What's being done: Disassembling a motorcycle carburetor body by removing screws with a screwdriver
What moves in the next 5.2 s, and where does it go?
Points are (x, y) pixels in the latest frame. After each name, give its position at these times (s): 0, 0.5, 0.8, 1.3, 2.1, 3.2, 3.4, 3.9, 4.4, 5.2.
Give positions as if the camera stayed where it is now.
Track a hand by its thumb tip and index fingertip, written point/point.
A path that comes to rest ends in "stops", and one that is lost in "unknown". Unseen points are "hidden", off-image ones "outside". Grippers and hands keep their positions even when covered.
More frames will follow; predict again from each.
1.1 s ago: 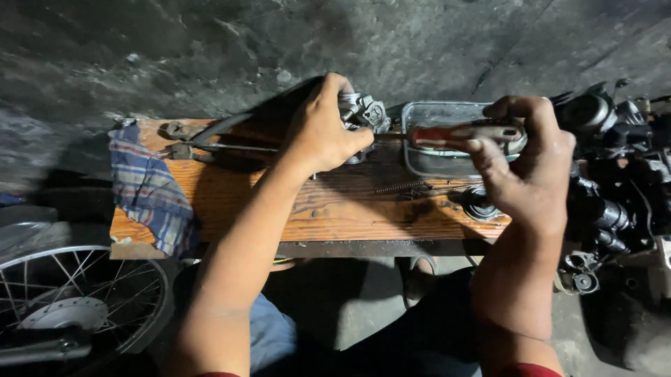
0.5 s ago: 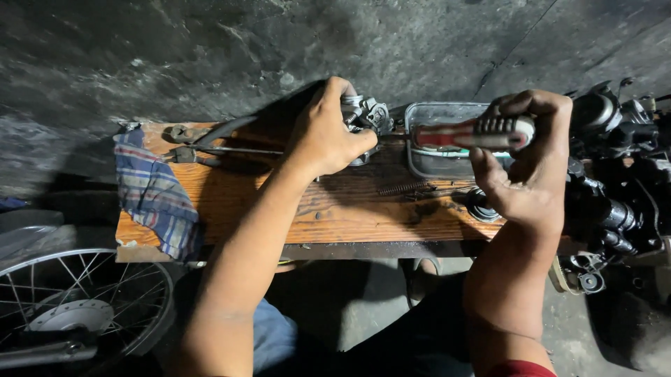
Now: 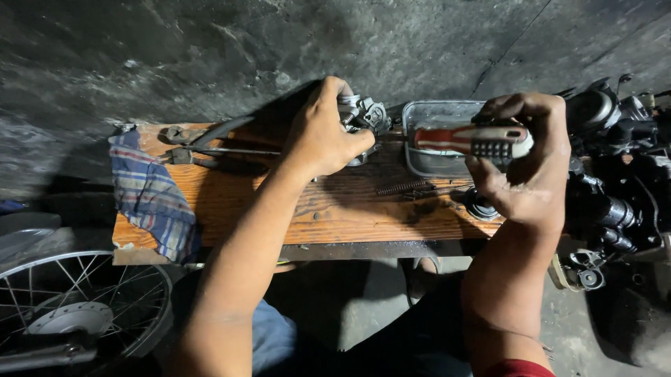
screwdriver with stars-and-stripes handle: (456, 140) (455, 140) (457, 137) (456, 138) (457, 139) (458, 137) (456, 139) (458, 136) (456, 142) (486, 162)
right hand: (485, 160)/(518, 110) (477, 157)/(513, 115) (484, 134)/(506, 109) (483, 128)/(499, 117) (473, 148)/(513, 107) (490, 131)/(511, 116) (483, 158)/(521, 109) (488, 152)/(520, 107) (472, 161)/(516, 115) (513, 145)/(545, 127)

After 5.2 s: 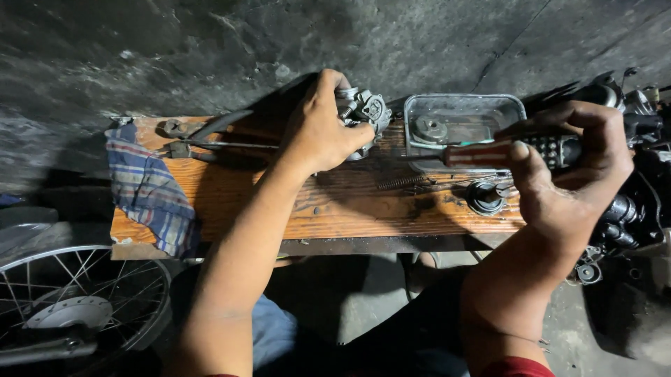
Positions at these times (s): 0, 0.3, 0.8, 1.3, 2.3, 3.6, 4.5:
screwdriver with stars-and-stripes handle: (491, 156) (491, 169) (504, 166) (499, 170) (433, 219) (385, 208) (381, 206)
left hand: (364, 129)/(346, 98) (369, 133)/(349, 98) (368, 133)/(348, 99) (367, 134)/(349, 98) (373, 140)/(353, 100) (381, 131)/(357, 103) (358, 136)/(361, 133)
right hand: (519, 139)/(552, 120) (511, 148)/(535, 130) (527, 149)/(558, 132) (518, 158)/(547, 138) (424, 169)/(413, 156) (381, 165)/(384, 144) (376, 160)/(379, 141)

